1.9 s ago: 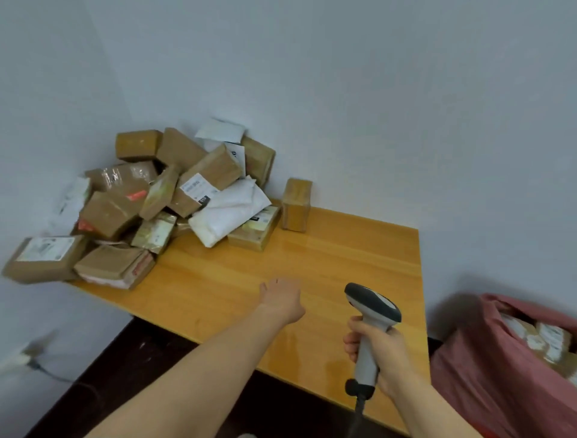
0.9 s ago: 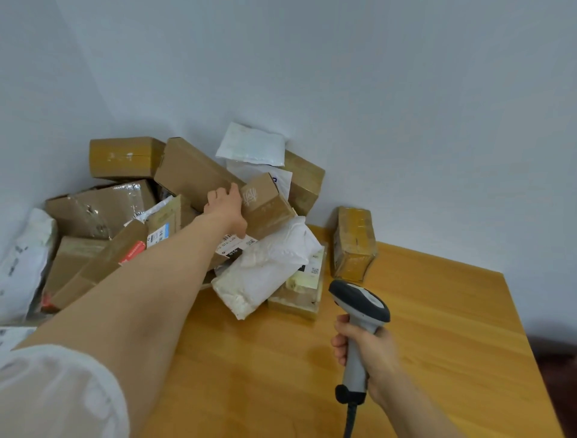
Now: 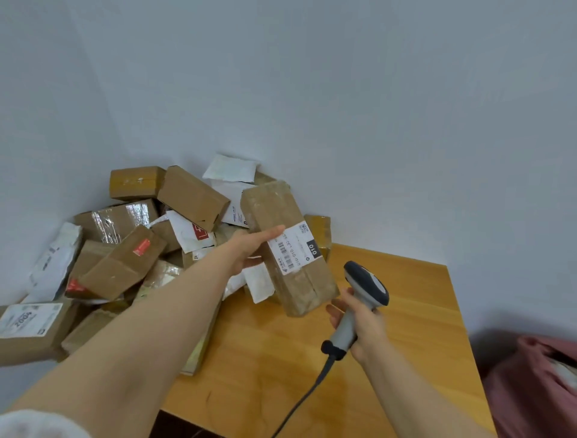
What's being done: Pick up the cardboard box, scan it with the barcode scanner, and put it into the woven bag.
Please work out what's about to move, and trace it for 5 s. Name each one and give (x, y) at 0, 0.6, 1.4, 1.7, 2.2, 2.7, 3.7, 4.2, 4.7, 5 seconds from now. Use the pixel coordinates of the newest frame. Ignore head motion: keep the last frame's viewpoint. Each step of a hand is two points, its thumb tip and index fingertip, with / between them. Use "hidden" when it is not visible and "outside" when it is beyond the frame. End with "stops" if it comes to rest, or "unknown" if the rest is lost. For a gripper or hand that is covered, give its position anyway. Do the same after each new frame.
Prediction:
gray barcode scanner: (355, 307) (361, 330) (351, 319) (350, 322) (350, 326) (355, 330) outside outside outside outside
long cardboard box with 010 label: (288, 248) (320, 277) (286, 272) (284, 272) (287, 274) (293, 276) outside outside outside outside
pink woven bag: (536, 388) (536, 388) (536, 388) (536, 388) (536, 388) (536, 388) (536, 388) (536, 388) (576, 433) outside
left hand: (284, 232)/(274, 237) (321, 294)/(315, 283) (267, 294)/(259, 270) (264, 293)/(258, 270) (268, 293)/(262, 271) (274, 292)/(269, 272) outside outside (565, 360)/(560, 360) (540, 341)/(531, 341)
right hand: (337, 291)/(340, 295) (340, 315)/(342, 313) (326, 331)/(336, 329) (329, 335)/(338, 332) (335, 340)/(343, 338) (342, 342)/(347, 341) outside outside outside outside

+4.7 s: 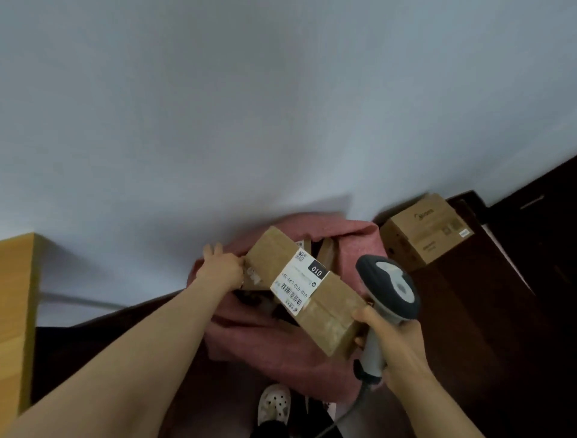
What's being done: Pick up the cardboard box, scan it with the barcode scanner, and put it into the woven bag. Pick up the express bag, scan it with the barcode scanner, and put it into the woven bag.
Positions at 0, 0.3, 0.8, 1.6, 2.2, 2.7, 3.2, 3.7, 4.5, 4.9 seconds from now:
gray barcode scanner: (384, 312) (386, 282) (352, 258) (296, 261) (305, 377) outside hidden hidden hidden hidden
long cardboard box with 010 label: (305, 289) (305, 279) (284, 268) (270, 270) stops
pink woven bag: (288, 312) (291, 325) (296, 317) (312, 310) (308, 311) (258, 348) stops
left hand: (237, 275)/(242, 268) (221, 257)/(220, 256) (217, 228)/(227, 231) (237, 241)/(238, 236) (221, 330)/(222, 297) outside unknown
right hand: (350, 316)/(359, 306) (361, 294)/(368, 272) (326, 264)/(333, 249) (273, 245)/(287, 251) (274, 354)/(276, 372) outside unknown

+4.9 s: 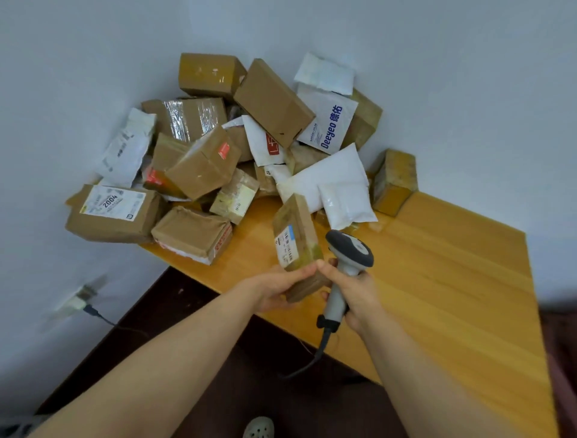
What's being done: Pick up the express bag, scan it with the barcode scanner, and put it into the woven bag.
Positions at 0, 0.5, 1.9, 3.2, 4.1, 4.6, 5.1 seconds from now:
gray barcode scanner: (343, 274) (456, 306) (481, 344) outside outside outside outside
flat cardboard box with blue-marked label: (299, 246) (370, 275) (376, 229) outside outside outside outside
left hand: (321, 267)/(307, 272) (348, 235)/(324, 198) (353, 234)/(346, 220) outside outside outside outside
right hand: (315, 262)/(326, 266) (416, 311)/(427, 289) (436, 340)/(457, 346) outside outside outside outside

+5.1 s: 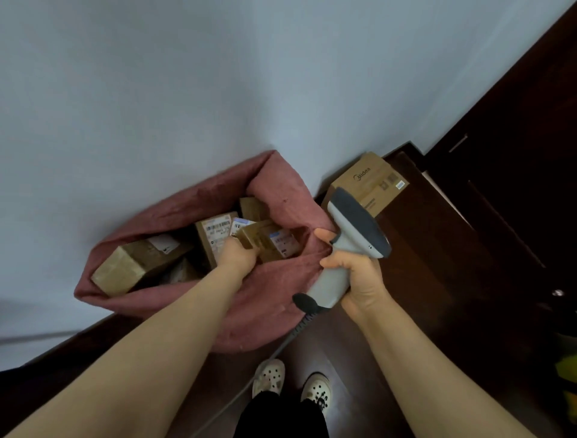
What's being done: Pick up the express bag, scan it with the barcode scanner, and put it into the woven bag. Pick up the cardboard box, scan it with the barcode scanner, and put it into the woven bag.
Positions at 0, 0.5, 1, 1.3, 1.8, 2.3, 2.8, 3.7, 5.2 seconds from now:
gray barcode scanner: (347, 251) (338, 283) outside outside hidden hidden hidden hidden hidden
flat cardboard box with blue-marked label: (269, 242) (271, 256) stops
pink woven bag: (225, 257) (223, 266) (224, 286) stops
left hand: (260, 245)/(247, 241) (240, 267)/(239, 245) outside/(134, 413) outside unknown
right hand: (318, 265)/(318, 234) (314, 297)/(321, 273) outside outside unknown

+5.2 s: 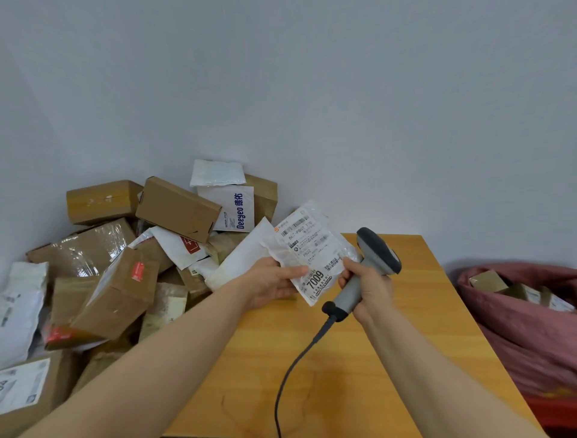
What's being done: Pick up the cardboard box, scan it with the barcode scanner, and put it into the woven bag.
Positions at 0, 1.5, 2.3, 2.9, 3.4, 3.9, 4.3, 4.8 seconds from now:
gray barcode scanner: (363, 273) (349, 278) outside outside outside outside outside (398, 321)
small white express bag with 7009 label: (309, 251) (279, 239) (560, 331) (560, 287) (546, 293) stops
left hand: (309, 272)/(308, 265) (271, 248)/(270, 242) (568, 340)/(559, 335) (563, 293)/(558, 288) (545, 291)/(529, 284) (571, 300)/(560, 292) (494, 333)/(482, 307) (298, 328)/(283, 314)
right hand: (340, 261)/(347, 263) (325, 283)/(331, 280) outside outside outside outside outside (375, 322)/(375, 321)

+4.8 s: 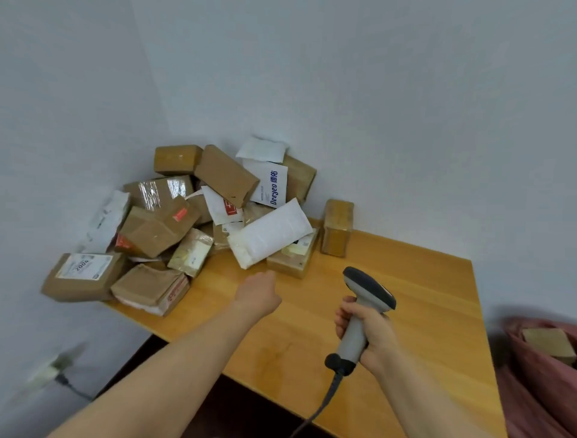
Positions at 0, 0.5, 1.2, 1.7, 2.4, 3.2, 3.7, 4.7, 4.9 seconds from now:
gray barcode scanner: (362, 314) (310, 267) (331, 278) (323, 298) (338, 323) (384, 352) (430, 380) outside outside
long white express bag: (270, 233) (270, 230) (286, 264) (280, 309) (315, 263) (335, 250) (363, 259) outside outside
left hand: (277, 293)/(271, 279) (250, 242)/(239, 231) (280, 275)/(272, 265) (270, 291)/(268, 278) (291, 288)/(295, 277) (320, 284)/(320, 270) (349, 294)/(349, 281) outside outside
right hand: (338, 307)/(339, 306) (291, 264)/(294, 262) (318, 273)/(320, 272) (308, 288)/(312, 289) (314, 310)/(319, 315) (350, 346)/(364, 354) (389, 366)/(406, 375) outside outside

